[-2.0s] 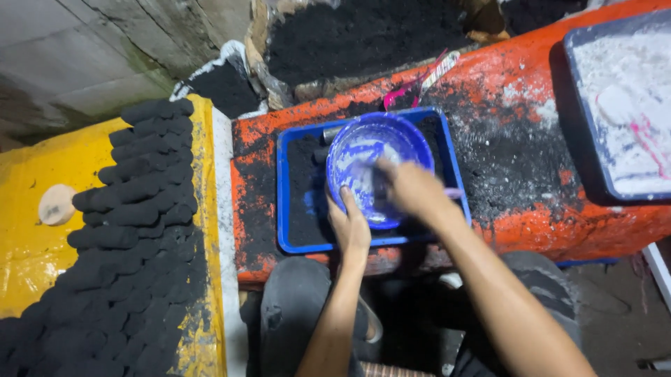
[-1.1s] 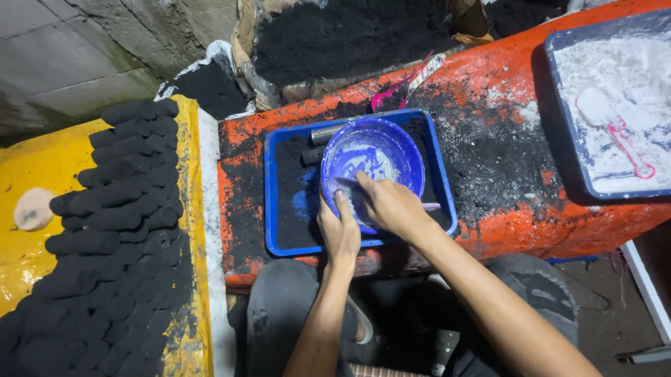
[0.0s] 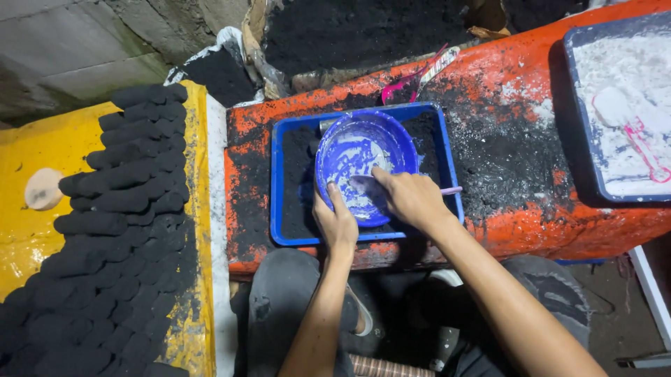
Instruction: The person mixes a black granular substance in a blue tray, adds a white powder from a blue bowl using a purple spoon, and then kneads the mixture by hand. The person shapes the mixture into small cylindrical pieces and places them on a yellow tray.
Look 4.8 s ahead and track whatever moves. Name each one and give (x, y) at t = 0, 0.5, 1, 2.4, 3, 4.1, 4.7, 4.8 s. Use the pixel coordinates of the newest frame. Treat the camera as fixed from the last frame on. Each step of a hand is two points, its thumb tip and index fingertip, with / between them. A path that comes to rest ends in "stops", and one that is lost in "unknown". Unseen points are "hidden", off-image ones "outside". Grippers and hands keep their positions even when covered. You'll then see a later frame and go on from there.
round blue plastic bowl: (367, 168) (383, 167) (391, 169) (389, 165) (389, 167) (381, 159) stops
purple plastic spoon: (394, 186) (416, 154) (428, 176) (424, 189) (418, 190) (371, 177) (401, 172) (398, 172)
left hand: (330, 184)/(325, 171) (351, 184)/(335, 156) (365, 188)/(354, 153) (358, 180)/(351, 144) (352, 177)/(345, 143) (342, 179)/(331, 161) stops
right hand: (392, 191)/(375, 175) (412, 156)/(404, 129) (416, 171)/(408, 164) (408, 192)/(398, 190) (408, 196)/(391, 182) (363, 179)/(366, 159) (389, 173)/(385, 151) (383, 178)/(378, 161)

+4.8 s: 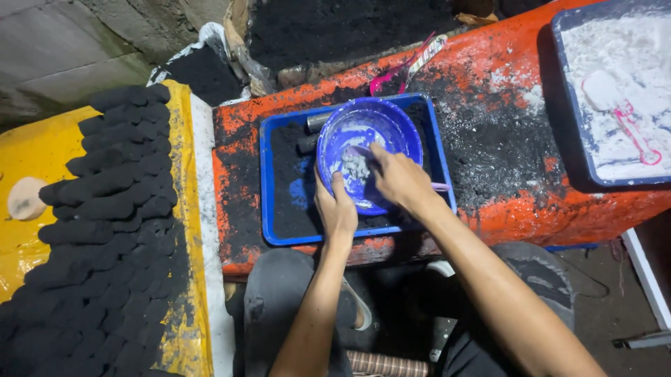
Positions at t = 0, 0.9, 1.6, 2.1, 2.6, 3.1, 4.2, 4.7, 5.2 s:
round blue plastic bowl: (369, 155) (371, 154) (368, 149) (364, 158) (363, 157) (370, 158) (288, 127) stops
purple plastic spoon: (388, 165) (398, 153) (381, 151) (405, 157) (400, 167) (398, 182) (415, 162) stops
left hand: (335, 174)/(319, 158) (351, 179)/(327, 153) (338, 169)/(311, 152) (338, 185)/(319, 162) (339, 187)/(316, 167) (342, 184)/(323, 158) (264, 161)/(234, 132) stops
right hand: (373, 172)/(367, 155) (392, 149)/(398, 134) (375, 158)/(382, 147) (397, 160)/(388, 142) (395, 171)/(373, 154) (389, 189)/(371, 171) (399, 169)/(395, 152) (403, 164)/(398, 149) (404, 168)/(401, 144)

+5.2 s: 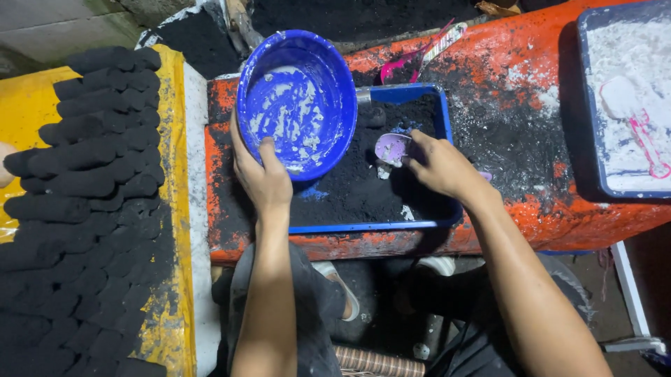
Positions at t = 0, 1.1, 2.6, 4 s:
round blue plastic bowl: (296, 106) (299, 104) (365, 130) (364, 118)
purple plastic spoon: (420, 158) (412, 157) (363, 171) (406, 128)
left hand: (265, 142)/(236, 110) (263, 138)/(235, 110) (318, 149)/(294, 120) (323, 146)/(305, 115)
right hand: (412, 163)/(410, 137) (389, 171)/(397, 133) (353, 166)/(352, 145) (403, 140)/(394, 96)

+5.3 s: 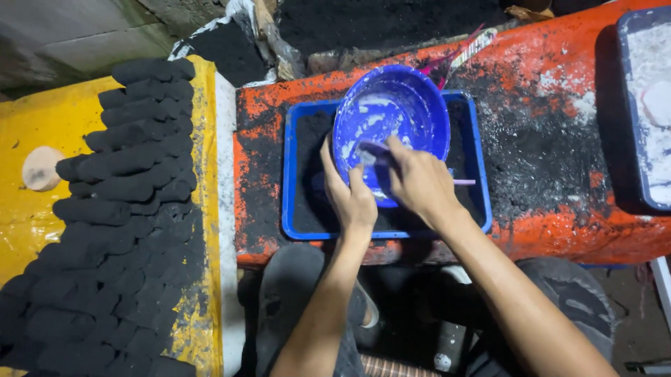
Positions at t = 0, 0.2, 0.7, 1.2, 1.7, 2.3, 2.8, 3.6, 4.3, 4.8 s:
round blue plastic bowl: (391, 134) (395, 128) (389, 138) (410, 135) (401, 134) (429, 138) (393, 123) (307, 109) (339, 116) (314, 113)
purple plastic spoon: (403, 164) (406, 163) (414, 164) (436, 128) (396, 162) (420, 141) (434, 140) (461, 146) (447, 148) (449, 176)
left hand: (356, 167)/(333, 134) (355, 164)/(333, 131) (355, 170)/(332, 135) (377, 174)/(350, 137) (370, 169)/(347, 136) (399, 172)/(382, 132) (345, 150)/(331, 115) (275, 143)/(251, 133) (302, 142)/(281, 125) (278, 144)/(254, 130)
right hand: (393, 170)/(387, 143) (397, 169)/(388, 146) (407, 171)/(385, 149) (430, 128)/(436, 111) (383, 158)/(380, 140) (409, 130)/(414, 111) (424, 152)/(419, 123) (446, 137)/(446, 138) (447, 135)/(439, 151) (427, 151)/(442, 182)

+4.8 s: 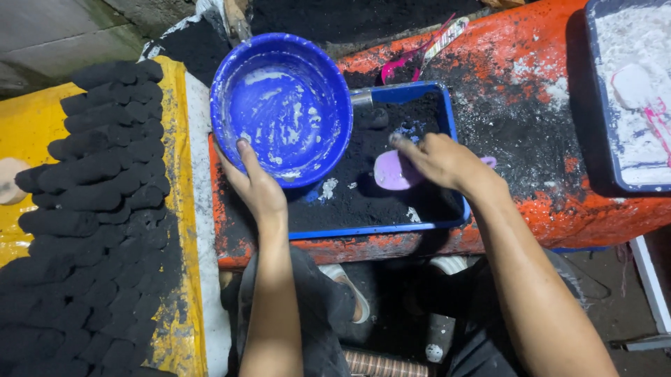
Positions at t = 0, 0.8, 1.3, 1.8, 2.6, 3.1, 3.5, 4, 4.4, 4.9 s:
round blue plastic bowl: (281, 110) (369, 123) (365, 134) (362, 133) (361, 123) (359, 124) (375, 131) (367, 133) (350, 115) (268, 110)
purple plastic spoon: (423, 168) (416, 128) (388, 156) (366, 177) (377, 166) (368, 165) (404, 130) (370, 164) (401, 154) (438, 146)
left hand: (244, 144)/(219, 130) (336, 152)/(313, 111) (345, 163)/(314, 125) (321, 155)/(286, 123) (312, 154)/(295, 129) (309, 149)/(298, 132) (327, 156)/(315, 139) (320, 165)/(311, 144) (302, 150)/(281, 120) (236, 145)/(204, 141)
right hand: (399, 144)/(417, 174) (413, 139)/(411, 100) (380, 160)/(380, 125) (357, 176)/(345, 153) (368, 168)/(352, 141) (362, 168)/(348, 149) (398, 133)/(396, 107) (364, 171)/(344, 149) (394, 156)/(382, 126) (408, 152)/(414, 141)

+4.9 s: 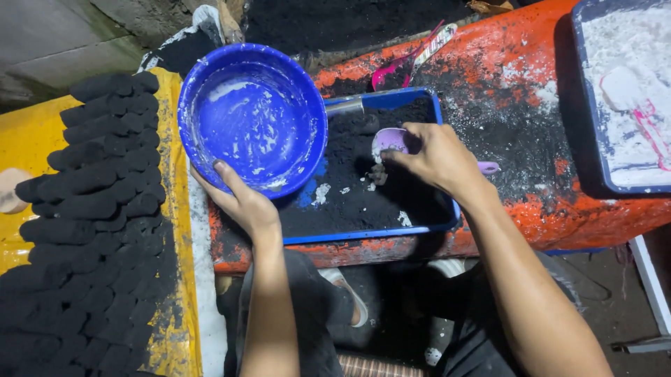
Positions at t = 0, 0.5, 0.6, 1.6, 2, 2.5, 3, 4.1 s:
round blue plastic bowl: (253, 120) (258, 119) (260, 119) (271, 119) (352, 148) (323, 125) (359, 111) (519, 103)
purple plastic spoon: (421, 152) (420, 157) (420, 158) (409, 147) (406, 136) (355, 135) (394, 125) (521, 123)
left hand: (221, 155)/(192, 151) (225, 153)/(198, 149) (224, 155)/(199, 147) (234, 148)/(211, 139) (313, 154)/(304, 134) (278, 151)/(273, 148) (303, 151)/(291, 142) (355, 192)/(342, 183)
right hand: (392, 158)/(399, 146) (386, 162)/(398, 143) (380, 164)/(397, 154) (395, 163)/(391, 124) (396, 155)/(365, 123) (385, 153)/(387, 105) (395, 145)/(396, 135) (438, 172)/(441, 150)

